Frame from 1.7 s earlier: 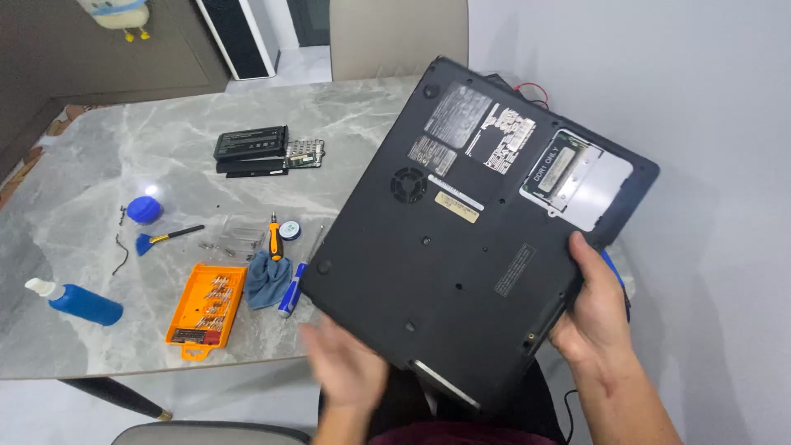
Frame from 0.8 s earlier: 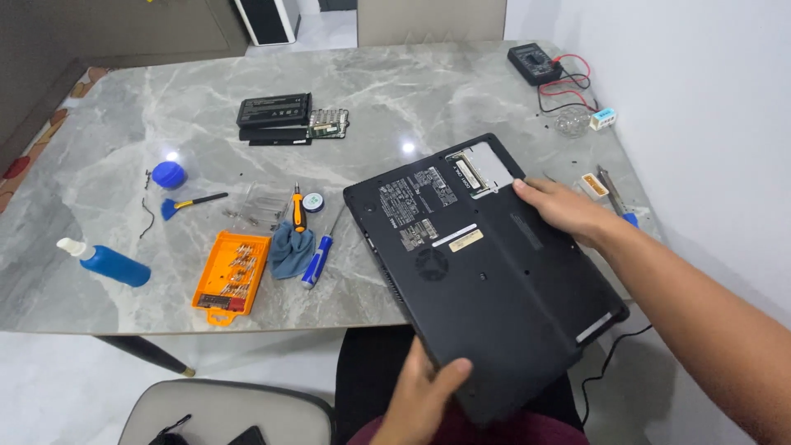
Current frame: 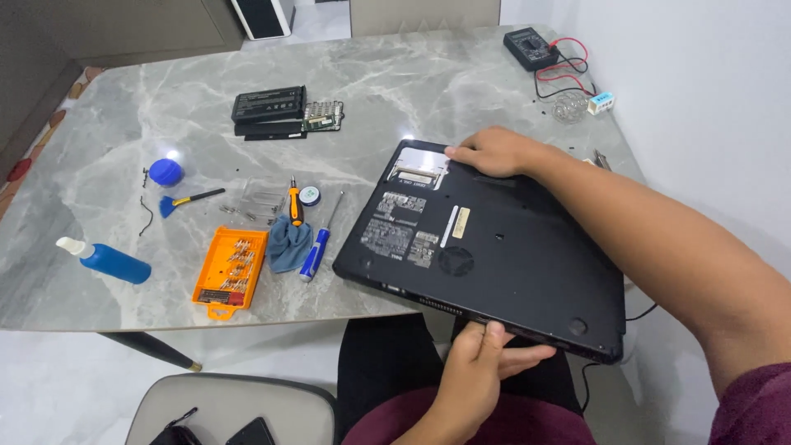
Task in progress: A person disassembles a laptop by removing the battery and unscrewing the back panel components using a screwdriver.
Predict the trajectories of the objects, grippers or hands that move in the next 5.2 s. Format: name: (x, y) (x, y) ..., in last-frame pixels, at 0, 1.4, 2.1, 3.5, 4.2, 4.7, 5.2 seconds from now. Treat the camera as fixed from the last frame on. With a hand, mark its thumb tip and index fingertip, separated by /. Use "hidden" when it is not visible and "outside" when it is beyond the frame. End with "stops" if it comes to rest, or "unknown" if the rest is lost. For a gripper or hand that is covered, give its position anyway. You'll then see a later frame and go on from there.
black laptop: (484, 247) (453, 224) (451, 207) stops
black laptop battery pack: (269, 105) (269, 105) (269, 105) (293, 34) (467, 207) (546, 214) (602, 183)
left hand: (495, 320)/(516, 333) (515, 301)/(531, 300) (385, 275)/(376, 232) (379, 280)/(362, 232) (412, 200)/(400, 149) (542, 220)/(523, 159) (541, 185)/(556, 164)
right hand: (446, 150)/(462, 168) (388, 160)/(407, 163) (386, 144)/(403, 145) (318, 37)/(310, 35) (507, 222)/(465, 201) (584, 199)/(569, 175) (675, 170)/(661, 150)

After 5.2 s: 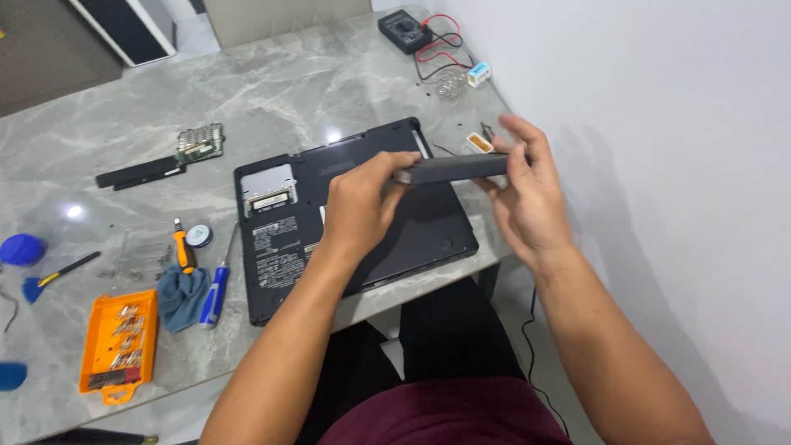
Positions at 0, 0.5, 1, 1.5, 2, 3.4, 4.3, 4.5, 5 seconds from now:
black laptop: (353, 218) (353, 218) (345, 219) (343, 226) (331, 223) stops
black laptop battery pack: (457, 168) (513, 193) (569, 197) (483, 110) (412, 114) (423, 123) (410, 134) stops
blue-handled soldering iron: (488, 132) (488, 132) (488, 132) (488, 132) (488, 132) (488, 132) (488, 132) (499, 162) (513, 150)
left hand: (411, 179)/(414, 158) (460, 230)/(442, 209) (473, 259)/(468, 232) (478, 239)/(470, 213) (372, 149)/(372, 136) (309, 225)/(286, 195) stops
right hand: (516, 142)/(505, 123) (546, 160)/(548, 146) (622, 132)/(585, 139) (516, 36)/(520, 70) (459, 86)/(453, 82) (448, 103)/(463, 94) (519, 137)/(525, 120) (520, 195)/(534, 176) (536, 183)/(540, 170)

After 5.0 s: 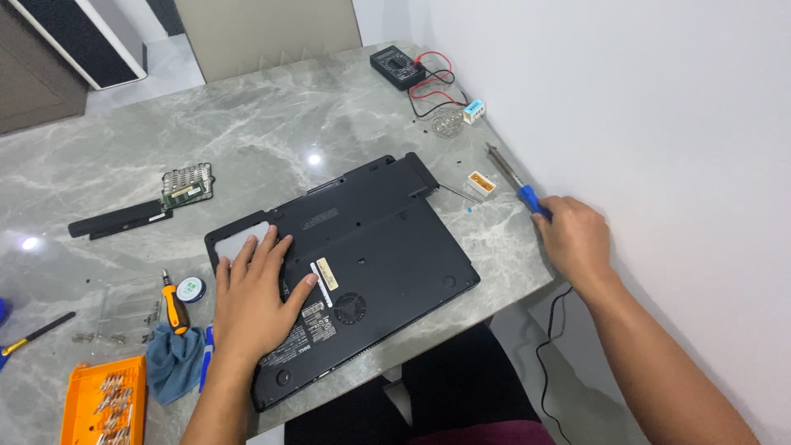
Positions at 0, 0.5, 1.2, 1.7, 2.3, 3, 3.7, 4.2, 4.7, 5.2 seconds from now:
black laptop: (341, 272) (341, 272) (341, 272) (341, 272) (341, 272) (345, 270) (363, 268) (358, 257) stops
left hand: (317, 275)/(290, 241) (316, 274)/(289, 240) (318, 275)/(290, 242) (316, 271)/(291, 240) (315, 271)/(291, 240) (313, 271)/(294, 240) (321, 379)/(305, 330) (306, 376)/(288, 337) (290, 372)/(261, 334) (284, 372)/(258, 335)
right hand: (540, 219)/(543, 206) (535, 221)/(541, 205) (503, 212)/(501, 193) (370, 214)/(401, 158) (378, 198)/(403, 152) (381, 107)/(351, 139) (368, 168)/(378, 173) (338, 155)/(342, 142) (142, 207)/(138, 189) (142, 199)/(135, 197)

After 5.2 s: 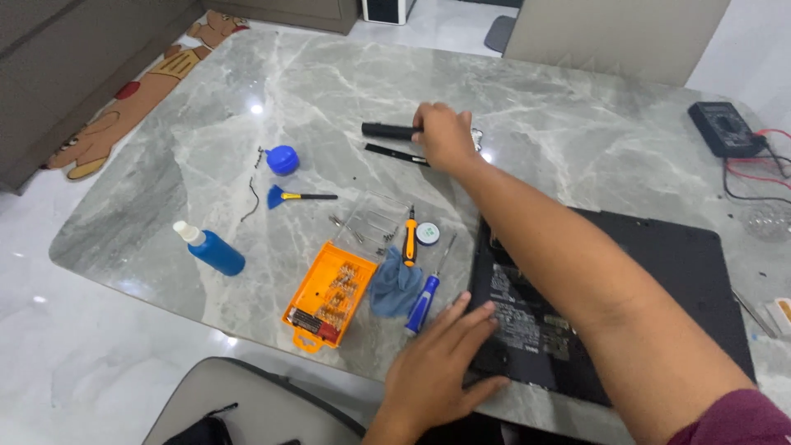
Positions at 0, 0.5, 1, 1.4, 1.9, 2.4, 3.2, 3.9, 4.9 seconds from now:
black laptop: (603, 307) (603, 307) (603, 307) (603, 307) (603, 307) (603, 307) (604, 350) (611, 438) (640, 424)
wide black plastic cover strip: (395, 132) (556, 134) outside outside outside outside outside outside (715, 310)
left hand: (506, 377)/(495, 324) (510, 388)/(499, 328) (514, 398)/(503, 334) (596, 423)/(566, 359) (595, 424)/(574, 356) (523, 346)/(535, 341) (567, 262)/(539, 233) (517, 420)/(499, 361) outside
right hand: (420, 135)/(417, 131) (574, 164)/(569, 142) outside outside outside outside outside outside (704, 333)/(709, 354)

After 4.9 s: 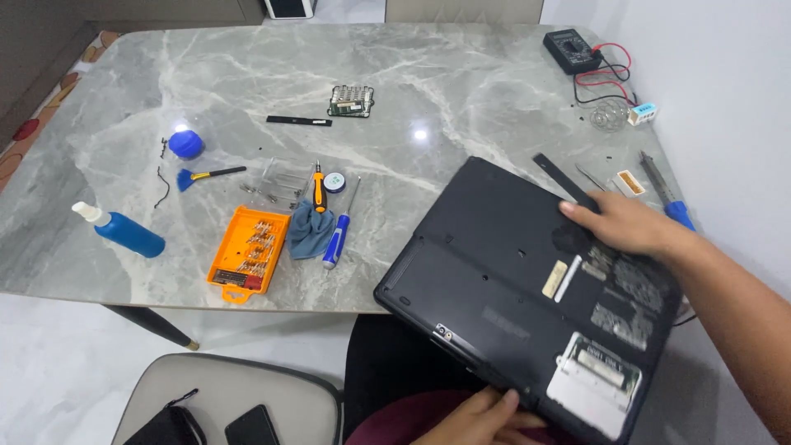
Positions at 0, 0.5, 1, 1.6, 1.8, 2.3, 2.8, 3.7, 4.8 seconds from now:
black laptop: (534, 292) (511, 254) (485, 229) (482, 199) (485, 192) stops
wide black plastic cover strip: (566, 184) (496, 152) (466, 127) (495, 79) (569, 81) (567, 310) (376, 169) (352, 140) (352, 140)
blue-handled screwdriver: (337, 237) (337, 237) (337, 237) (337, 237) (337, 237) (337, 237) (340, 237) (343, 236) (413, 144)
left hand: (517, 390)/(534, 382) (546, 345)/(569, 347) (544, 304)/(571, 315) (451, 282)/(447, 241) (444, 277)/(444, 236) (463, 290)/(460, 268) (378, 203)/(374, 180) (355, 252)/(337, 233) (367, 239)/(348, 204)
right hand: (560, 203)/(575, 224) (495, 170)/(513, 177) (465, 147)/(483, 149) (483, 96)/(513, 112) (577, 89)/(553, 130) (544, 324)/(548, 307) (537, 270)/(542, 250) (539, 279)/(532, 279) (384, 156)/(387, 135)

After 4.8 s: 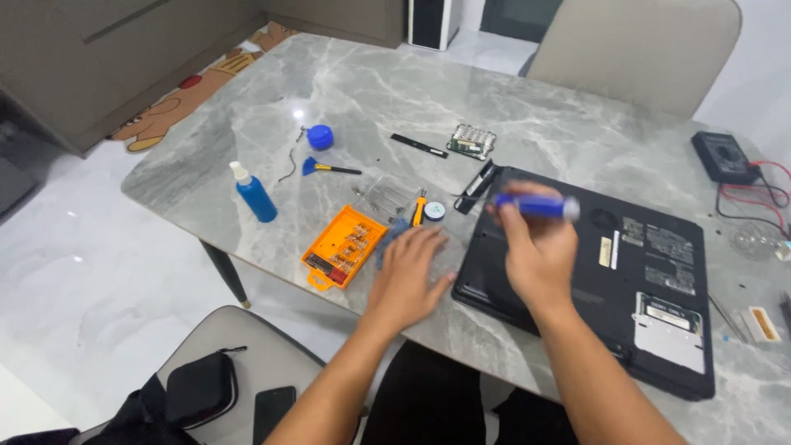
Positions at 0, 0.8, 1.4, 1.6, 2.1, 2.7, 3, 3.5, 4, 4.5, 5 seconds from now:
blue-handled screwdriver: (534, 205) (485, 173) (449, 185) (447, 186) (462, 183) (501, 205) (497, 206) (498, 208) (496, 213) (500, 211) (670, 267)
left hand: (453, 276)/(446, 237) (445, 270)/(443, 250) (445, 269)/(443, 253) (445, 270)/(442, 253) (441, 268)/(441, 248) (415, 238)/(414, 233) (411, 238)/(415, 236) (413, 239)/(414, 239) (415, 243)/(418, 242) (424, 247)/(409, 225) (419, 243)/(400, 218)
right hand: (503, 207)/(512, 189) (466, 176)/(482, 164) (432, 195)/(445, 179) (431, 197)/(444, 181) (443, 190)/(459, 177) (482, 207)/(497, 198) (479, 210)/(495, 198) (479, 211)/(494, 200) (470, 218)/(487, 203) (476, 213)/(492, 202) (654, 256)/(670, 254)

